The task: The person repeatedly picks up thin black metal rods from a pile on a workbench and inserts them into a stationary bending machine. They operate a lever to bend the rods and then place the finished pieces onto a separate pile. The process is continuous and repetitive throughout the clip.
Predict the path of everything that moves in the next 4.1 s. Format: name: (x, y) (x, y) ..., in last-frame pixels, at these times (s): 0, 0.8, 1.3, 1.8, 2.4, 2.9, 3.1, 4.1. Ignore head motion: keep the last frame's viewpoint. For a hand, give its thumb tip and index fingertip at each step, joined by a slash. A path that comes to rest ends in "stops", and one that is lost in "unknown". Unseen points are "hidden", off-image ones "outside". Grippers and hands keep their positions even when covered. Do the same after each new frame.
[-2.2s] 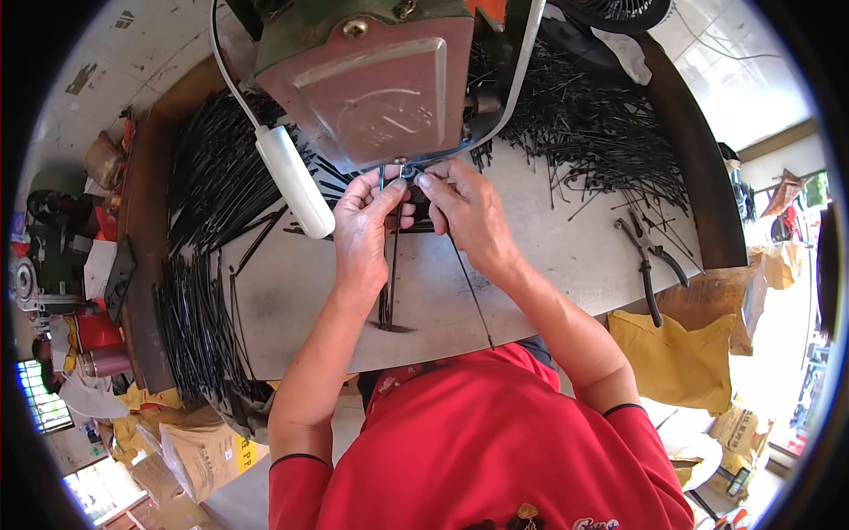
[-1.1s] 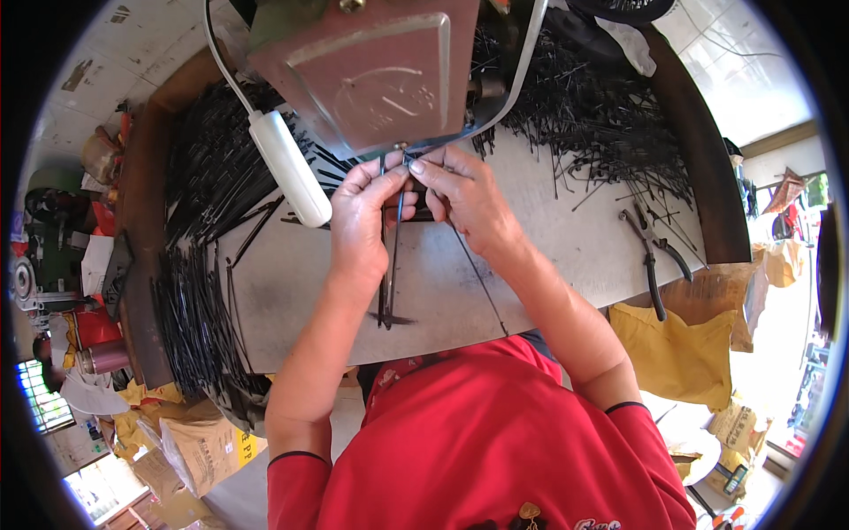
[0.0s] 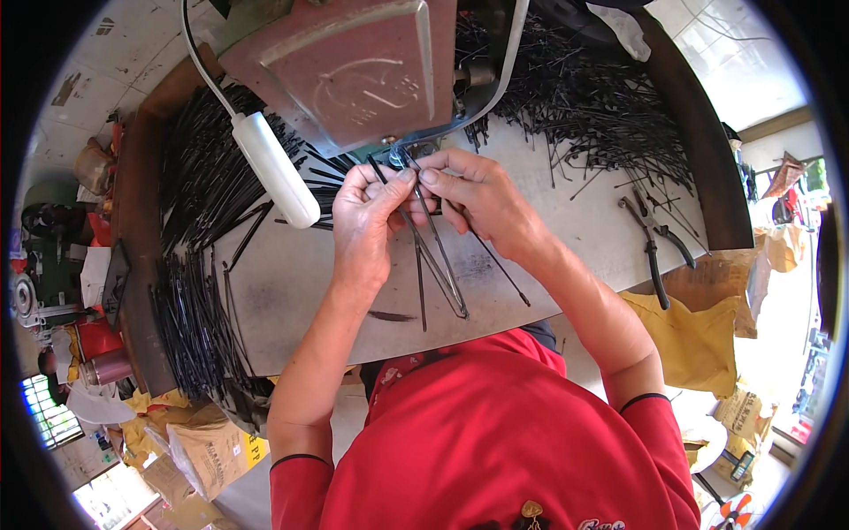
hinged black metal rib assembly: (427, 245) (417, 240) (410, 243) (399, 281) hidden hidden hidden hidden
thin black rod with tip: (478, 238) (451, 245) (451, 247) (460, 280) hidden hidden hidden hidden
short thin wire: hidden hidden hidden hidden (583, 182) (484, 211) (524, 203) (446, 225)
left hand: (409, 173)/(398, 179) (401, 167)/(390, 172) (399, 166)/(381, 176) (390, 192)/(372, 201) (235, 286)/(220, 258) (367, 238)/(371, 218) (359, 243)/(362, 227) (337, 196)/(347, 194)
right hand: (429, 177)/(420, 184) (422, 170)/(408, 178) (419, 173)/(409, 181) (414, 199)/(406, 208) (601, 198)/(595, 183) (509, 219)/(516, 217) (539, 210)/(543, 206) (448, 231)/(447, 228)

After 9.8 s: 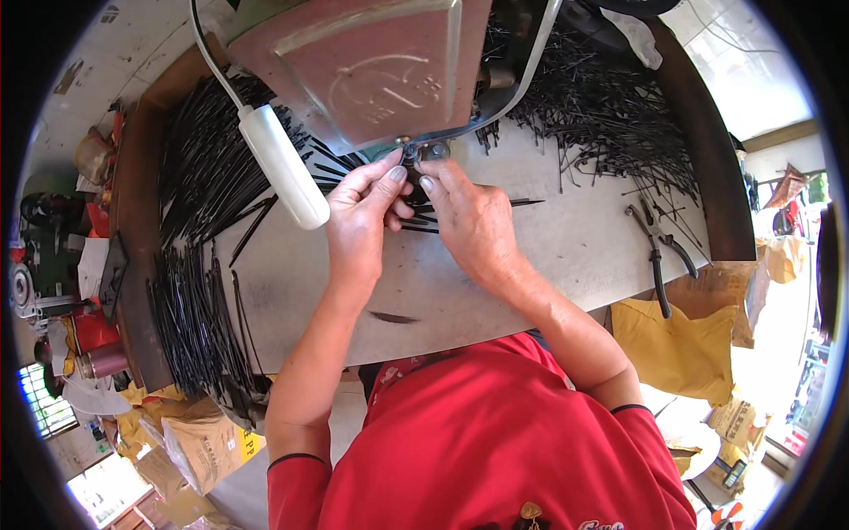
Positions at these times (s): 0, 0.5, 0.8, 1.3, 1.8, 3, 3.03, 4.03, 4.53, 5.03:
short black metal strut: (410, 172) (406, 172) (408, 172) (407, 173) (405, 171) hidden hidden hidden (481, 250) (449, 198)
short thin wire: hidden hidden hidden hidden hidden hidden hidden (442, 283) (456, 231) (428, 170)
hinged black metal rib: hidden hidden hidden hidden hidden hidden hidden hidden (265, 205) (331, 225)
left hand: (398, 174)/(401, 156) (391, 172)/(395, 156) (393, 170)/(392, 153) (394, 170)/(395, 157) (394, 175)/(397, 159) (386, 170)/(389, 153) (391, 168)/(394, 153) (254, 202)/(258, 193) (253, 212)/(252, 204) (361, 160)/(354, 150)
right hand: (434, 188)/(430, 171) (429, 185)/(433, 175) (432, 184)/(434, 173) (430, 182)/(430, 170) (430, 183)/(428, 170) (427, 175)/(422, 178) (431, 177)/(423, 179) (458, 282)/(454, 276) (467, 253)/(470, 246) (443, 181)/(428, 184)

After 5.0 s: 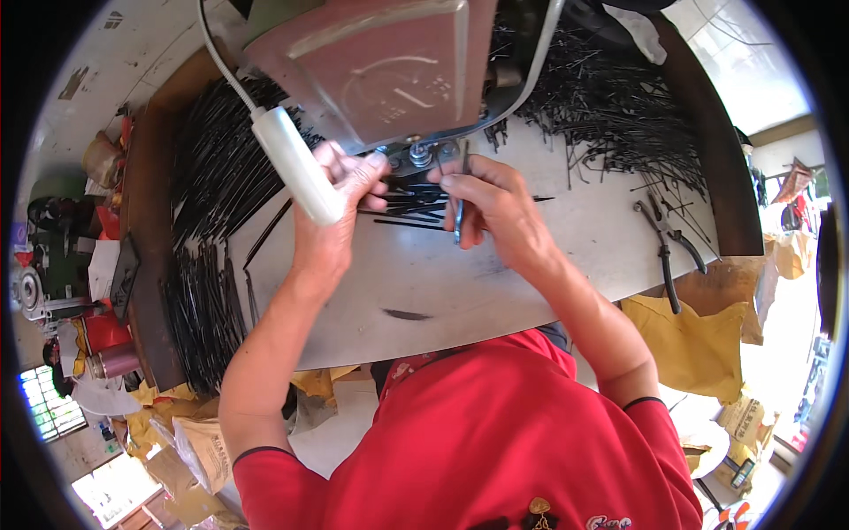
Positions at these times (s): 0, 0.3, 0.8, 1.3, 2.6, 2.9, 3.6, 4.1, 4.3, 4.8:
short black metal strut: (460, 196) (456, 187) (451, 192) (450, 192) (416, 195) (432, 209) (464, 209) (463, 148) stops
hinged black metal rib: (344, 223) (397, 239) (397, 240) (405, 246) (415, 285) (426, 299) (436, 234) (365, 165) stops
left hand: (373, 160)/(365, 149) (406, 168)/(402, 150) (408, 169)/(407, 152) (410, 171)/(411, 155) (418, 247)/(412, 223) (432, 267)/(426, 245) (425, 248)/(421, 221) (365, 165)/(352, 159) (367, 167)/(355, 161) (364, 168)/(359, 166)
right hand: (455, 179)/(439, 183) (448, 170)/(439, 172) (442, 177)/(435, 179) (439, 175)/(437, 181) (417, 219)/(414, 199) (433, 241)/(430, 210) (472, 193)/(467, 205) (493, 139)/(469, 140) stops

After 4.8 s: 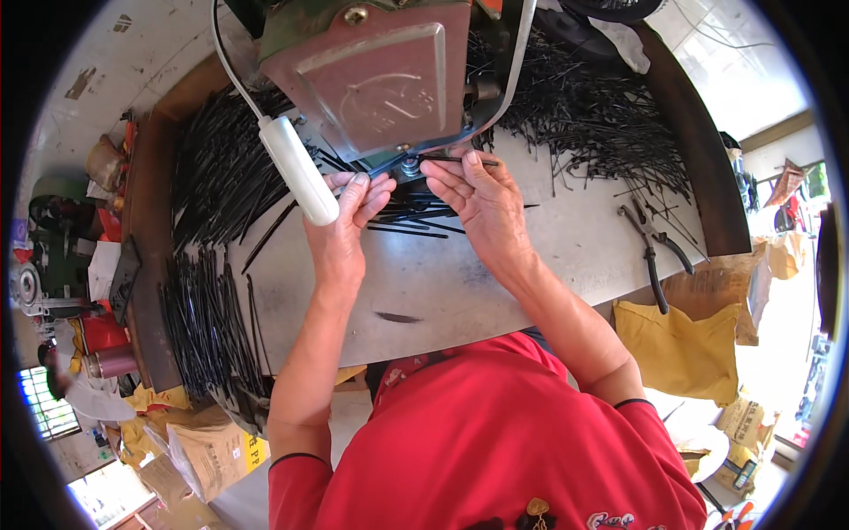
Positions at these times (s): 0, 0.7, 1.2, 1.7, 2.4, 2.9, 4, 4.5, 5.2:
hinged black metal rib: (361, 178) (357, 168) (384, 160) (335, 239) (396, 243) (394, 244) (397, 244) (402, 245) (392, 246)
thin black rod with tip: hidden hidden hidden (642, 204) (494, 275) (457, 252) (456, 248) (454, 250) (462, 253)
left hand: (358, 178)/(353, 176) (360, 171)/(352, 170) (331, 167)/(335, 160) (309, 172)/(320, 167) (397, 177)/(393, 172) (402, 168)/(403, 165) (403, 169)/(401, 162) (402, 167)/(399, 163) (401, 161)/(402, 163)
right hand: (475, 152)/(460, 156) (477, 141)/(454, 156) (478, 151)/(465, 159) (661, 217)/(659, 212) (444, 196)/(446, 197) (426, 171)/(423, 182) stops

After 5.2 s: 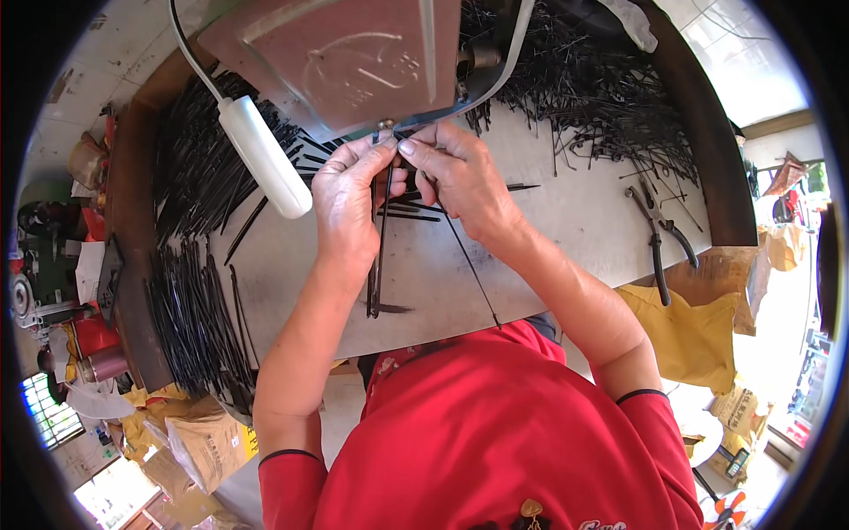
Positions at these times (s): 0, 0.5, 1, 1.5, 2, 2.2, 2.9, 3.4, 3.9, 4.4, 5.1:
hinged black metal rib: (379, 232) (377, 231) (416, 245) (420, 245) (417, 227) (415, 232) (379, 271) hidden hidden hidden hidden
thin black rod with tip: (456, 238) (452, 237) (466, 244) (470, 244) (464, 229) (475, 229) (456, 257) hidden hidden hidden hidden
short black metal strut: hidden hidden hidden hidden hidden hidden hidden (393, 215) (384, 203) (401, 177) (408, 192)
short thin wire: hidden hidden hidden hidden hidden hidden hidden (551, 135) (526, 181) (427, 170) (411, 178)
left hand: (388, 138)/(389, 140) (386, 144)/(384, 144) (401, 178)/(391, 177) (407, 168)/(392, 175) (400, 153)/(382, 161) (400, 150)/(381, 160) (366, 179)/(351, 184) (306, 252)/(305, 233) (382, 215)/(385, 200) (358, 191)/(358, 168) (392, 199)/(403, 186)
right hand: (410, 146)/(408, 157) (409, 148)/(406, 158) (427, 169)/(416, 175) (428, 172)/(418, 178) (421, 153)/(407, 164) (417, 152)/(409, 167) (407, 175)/(394, 188) (568, 149)/(573, 153) (536, 188)/(529, 179) (448, 184)/(446, 171) (437, 191)/(431, 176)

